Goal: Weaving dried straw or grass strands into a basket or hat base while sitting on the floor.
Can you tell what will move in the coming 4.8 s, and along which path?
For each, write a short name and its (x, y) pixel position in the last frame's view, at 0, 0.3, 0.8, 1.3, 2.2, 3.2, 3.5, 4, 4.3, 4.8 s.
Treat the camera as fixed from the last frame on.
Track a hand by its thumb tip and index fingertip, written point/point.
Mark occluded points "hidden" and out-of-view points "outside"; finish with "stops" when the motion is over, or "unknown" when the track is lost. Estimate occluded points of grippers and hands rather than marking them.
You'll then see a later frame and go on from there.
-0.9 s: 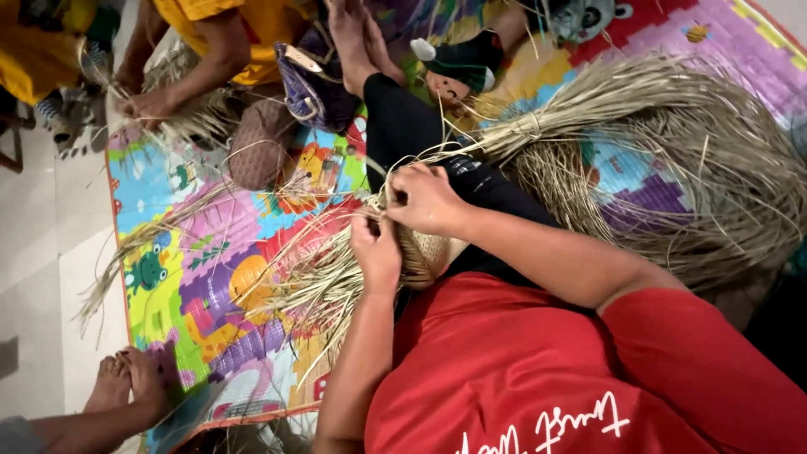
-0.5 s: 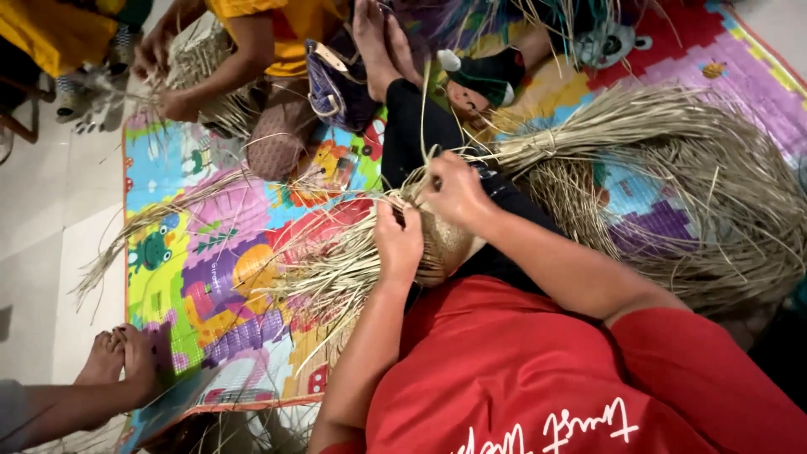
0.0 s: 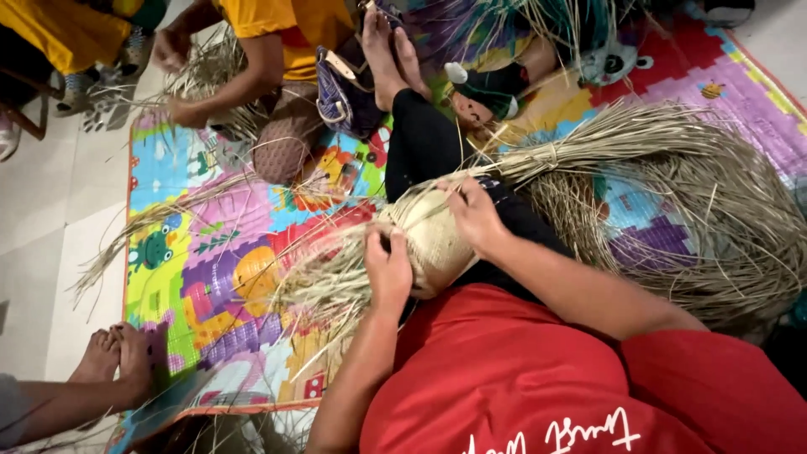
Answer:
left hand: (400, 230)/(390, 225) (414, 253)/(413, 254) (412, 254)/(410, 257) (413, 258)/(408, 258) (422, 259)/(420, 256) (415, 246)/(411, 243) (414, 245)/(411, 243) (415, 241)/(409, 241) (321, 241)/(333, 242) (406, 336)/(410, 330)
right hand: (453, 193)/(449, 198) (459, 199)/(455, 203) (450, 207)/(446, 198) (436, 183)/(437, 194) (451, 195)/(457, 189) (427, 245)/(433, 227) (411, 243)/(427, 241) (416, 238)/(416, 230) (411, 237)/(416, 230) (415, 241)/(408, 221)

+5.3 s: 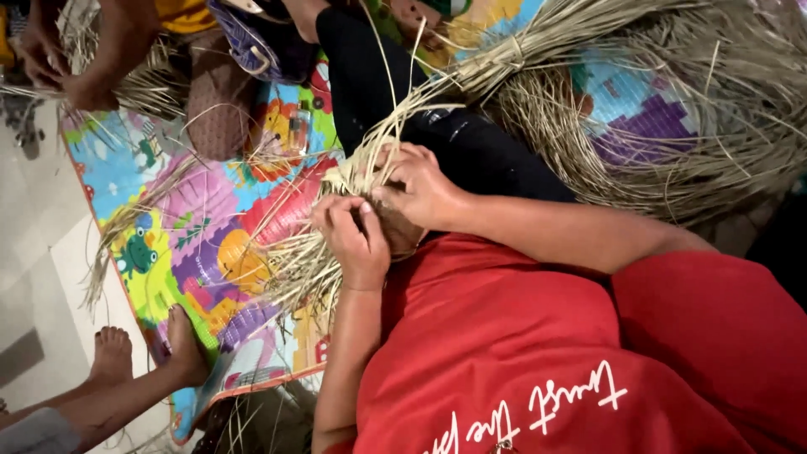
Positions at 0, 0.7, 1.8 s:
right hand: (371, 194)/(377, 190) (375, 186)/(381, 187) (379, 211)/(378, 210)

